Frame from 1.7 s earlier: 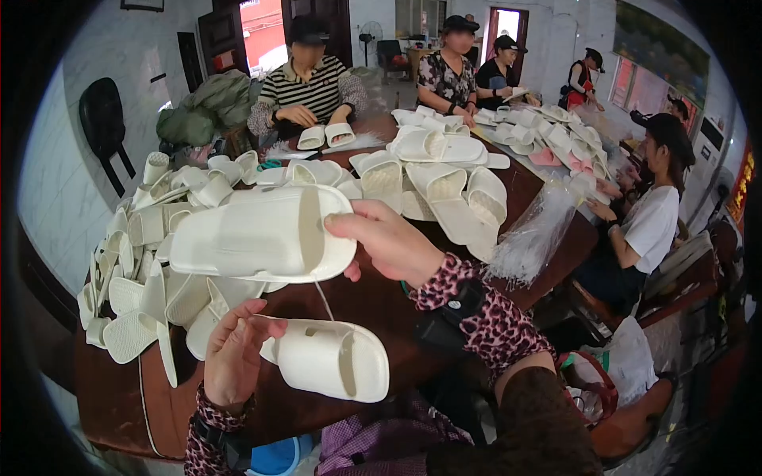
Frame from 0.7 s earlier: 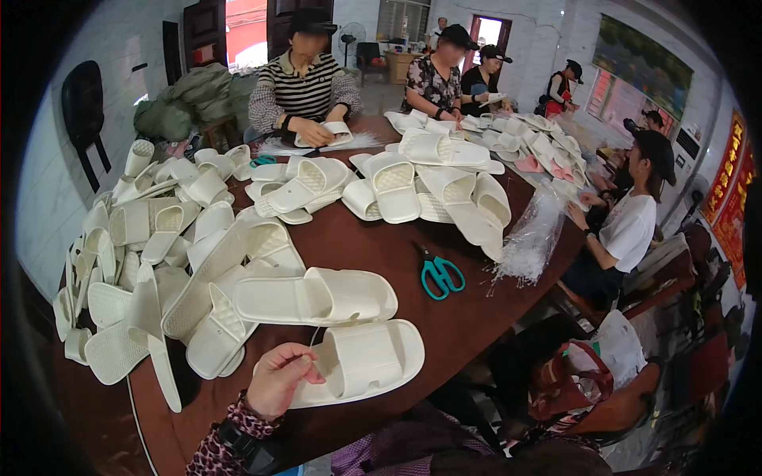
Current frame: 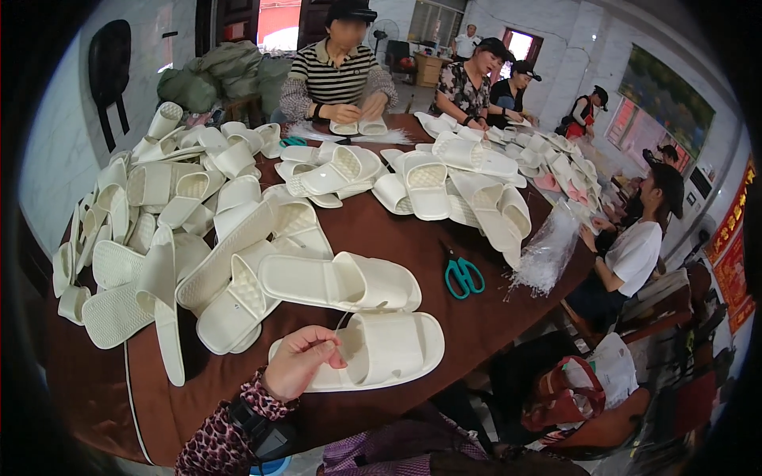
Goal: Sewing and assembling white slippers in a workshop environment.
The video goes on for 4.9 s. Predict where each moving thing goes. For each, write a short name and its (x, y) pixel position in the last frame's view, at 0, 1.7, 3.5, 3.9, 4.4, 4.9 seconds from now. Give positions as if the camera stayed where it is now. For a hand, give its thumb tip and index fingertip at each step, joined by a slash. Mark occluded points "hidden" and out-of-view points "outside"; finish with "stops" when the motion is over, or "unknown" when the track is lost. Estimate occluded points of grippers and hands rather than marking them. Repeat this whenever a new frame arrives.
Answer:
teal-handled scissors: (461, 273) (461, 273) (403, 346) (378, 344) (410, 330) (466, 290)
thin plastic tie piece: (341, 324) (326, 327) (328, 317) (330, 323) (324, 321) (288, 349)
left hand: (328, 347)/(338, 341) (314, 354)/(322, 348) (315, 334)/(325, 335) (320, 338)/(329, 339) (313, 335)/(320, 337) (250, 338)/(258, 331)

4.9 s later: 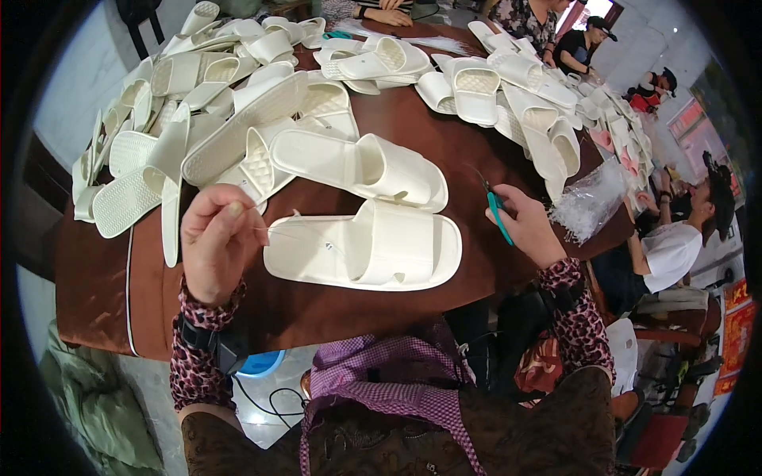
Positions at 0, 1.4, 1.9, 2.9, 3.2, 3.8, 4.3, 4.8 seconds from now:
white slide slipper: (361, 169) (361, 169) (361, 169) (377, 172) (364, 189) (366, 203) stops
white slide slipper with size sticker: (362, 249) (362, 249) (361, 250) (407, 235) (426, 218) (445, 212) stops
teal-handled scissors: (495, 208) (502, 183) (508, 182) stops
left hand: (234, 205)/(245, 198) (216, 373)/(200, 353) (264, 286)/(262, 249) (345, 238)/(346, 192) (354, 248)/(348, 210) (370, 228)/(371, 209) (355, 208)/(359, 211) (357, 212)/(360, 216)
right hand: (492, 210)/(497, 187) (509, 187)/(510, 175) (451, 251)/(439, 227) (453, 193)/(448, 180) (441, 159)/(437, 152) (556, 189)/(554, 181) (572, 228)/(569, 219) (549, 229)/(549, 223)

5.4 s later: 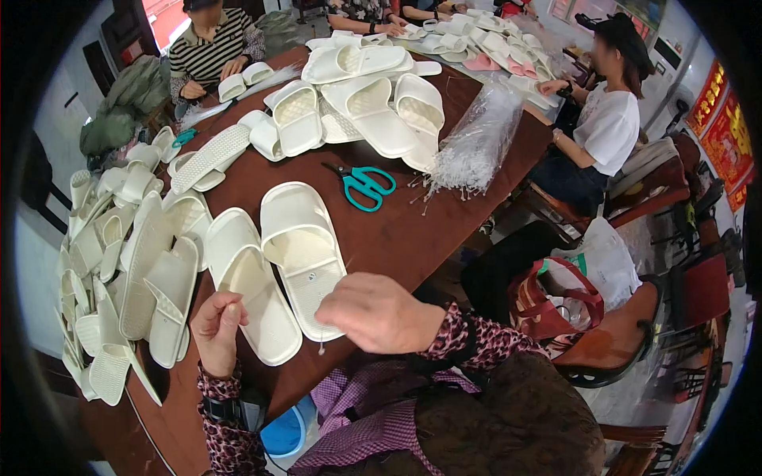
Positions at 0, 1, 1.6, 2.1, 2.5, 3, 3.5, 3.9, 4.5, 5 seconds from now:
white slide slipper with size sticker: (304, 256) (304, 256) (304, 256) (304, 256) (300, 257) (303, 252) (299, 261) (288, 267) stops
clear plastic loop fastener: (321, 339) (298, 335) (305, 381) (299, 373) hidden hidden hidden hidden hidden hidden
left hand: (236, 307)/(242, 301) (241, 339)/(253, 331) (264, 351)/(267, 340) (283, 361)/(270, 339) (297, 351)/(268, 318) (285, 311)/(259, 279) (283, 286)/(254, 258) stops
right hand: (339, 323)/(331, 317) (333, 336)/(316, 319) (346, 372)/(324, 364) (336, 366)/(317, 357) (333, 325)/(319, 318) (316, 280)/(310, 275) (321, 267)/(305, 260) (320, 181)/(326, 178) (311, 178)/(319, 179) (261, 175)/(264, 176)

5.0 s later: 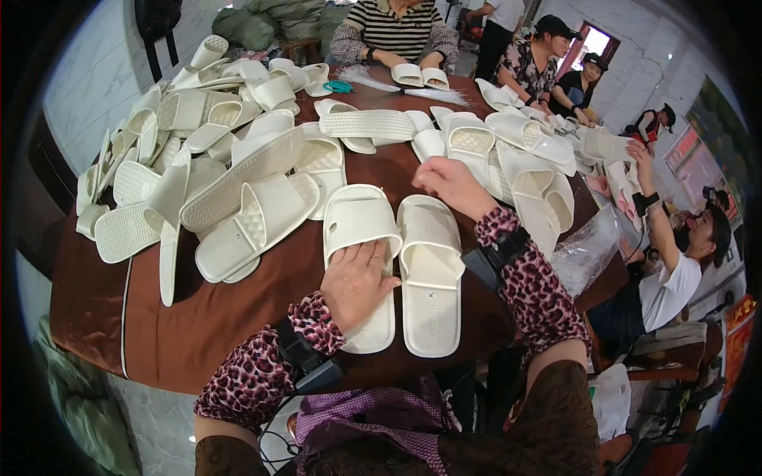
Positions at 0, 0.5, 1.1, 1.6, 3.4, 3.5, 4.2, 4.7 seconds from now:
white slide slipper: (361, 256) (359, 255) (364, 280) stops
left hand: (393, 282)/(382, 242) (391, 281)/(383, 240) (389, 193)/(389, 178) (399, 201)/(401, 201) (387, 194)/(390, 198) stops
right hand: (422, 177)/(421, 180) (400, 177)/(401, 179) (412, 194)/(410, 189) (413, 188)/(410, 188) (402, 198)/(395, 192) stops

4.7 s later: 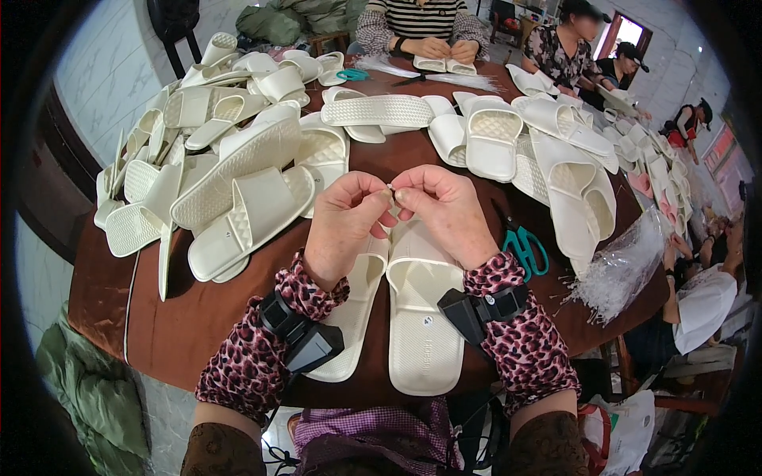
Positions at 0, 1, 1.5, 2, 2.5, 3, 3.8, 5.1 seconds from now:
white slide slipper: (351, 297) (351, 297) (351, 297) (333, 285) (426, 215) (536, 135) (501, 146) (501, 146)
white slide slipper with size sticker: (425, 302) (425, 302) (425, 302) (412, 289) (483, 175) (599, 143) (590, 169) (590, 169)
white quilted slide slipper: (236, 170) (236, 170) (248, 152) (242, 172) (266, 168) (299, 184) (324, 189) (552, 125)
white quilted slide slipper with size sticker: (251, 223) (251, 223) (251, 223) (251, 223) (251, 223) (251, 223) (344, 249) hidden
white quilted slide slipper: (164, 214) (164, 214) (164, 214) (164, 214) (164, 214) (164, 214) (164, 214) (183, 209)
white quilted slide slipper with size sticker: hidden hidden hidden hidden (132, 227) (132, 227) (132, 227) (199, 228)
left hand: (384, 193)/(388, 193) (383, 198)/(387, 201) (214, 172)/(215, 156) (198, 210)/(186, 194) (231, 216)/(224, 211) (290, 267)/(291, 212) (225, 212)/(223, 200) (188, 209)/(188, 215)
right hand: (401, 195)/(394, 186) (397, 199)/(397, 198) (459, 178)/(448, 171) (397, 286)/(386, 258) (477, 183)/(476, 177) (546, 107)/(540, 90) (352, 187)/(351, 182) (246, 184)/(249, 175)

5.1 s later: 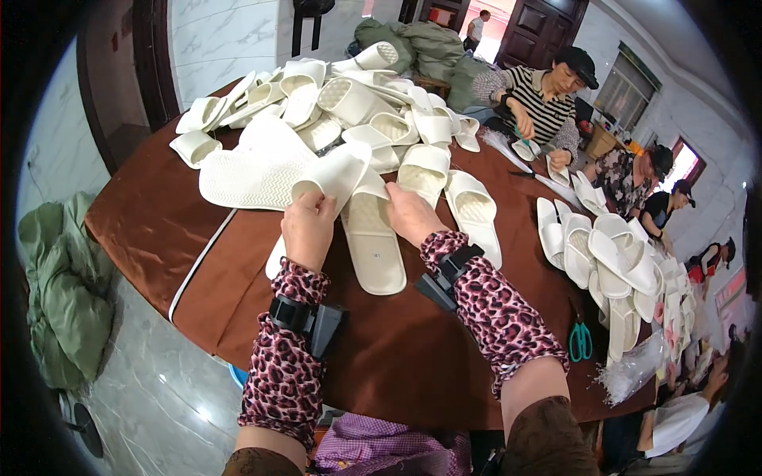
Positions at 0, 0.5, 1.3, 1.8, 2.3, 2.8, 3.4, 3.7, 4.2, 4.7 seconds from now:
white quilted slide slipper: (324, 196) (412, 243) (434, 281) (462, 293) (459, 296) (460, 297) (462, 297) (463, 296) (466, 297) (494, 297)
white quilted slide slipper with size sticker: (373, 232) (504, 265) (528, 308) stops
clear plastic loop fastener: hidden hidden hidden hidden hidden hidden hidden (598, 383) (519, 378) (485, 331)
left hand: (329, 200)/(321, 204) (401, 229)/(404, 240) (403, 274)/(400, 269) (427, 310)/(432, 300) (419, 301)/(424, 295) (418, 299)/(423, 294) (415, 300)/(421, 297) (416, 299)/(423, 295) (419, 289)/(426, 286) (443, 329)/(455, 317)
right hand: (390, 206)/(392, 198) (521, 239)/(519, 221) (545, 294)/(547, 280) (544, 295)/(547, 280) (580, 306)/(583, 298) (622, 394)/(626, 383) (605, 393)/(609, 388) (603, 386)/(608, 382) (528, 385)/(532, 377) (439, 366)/(436, 354)

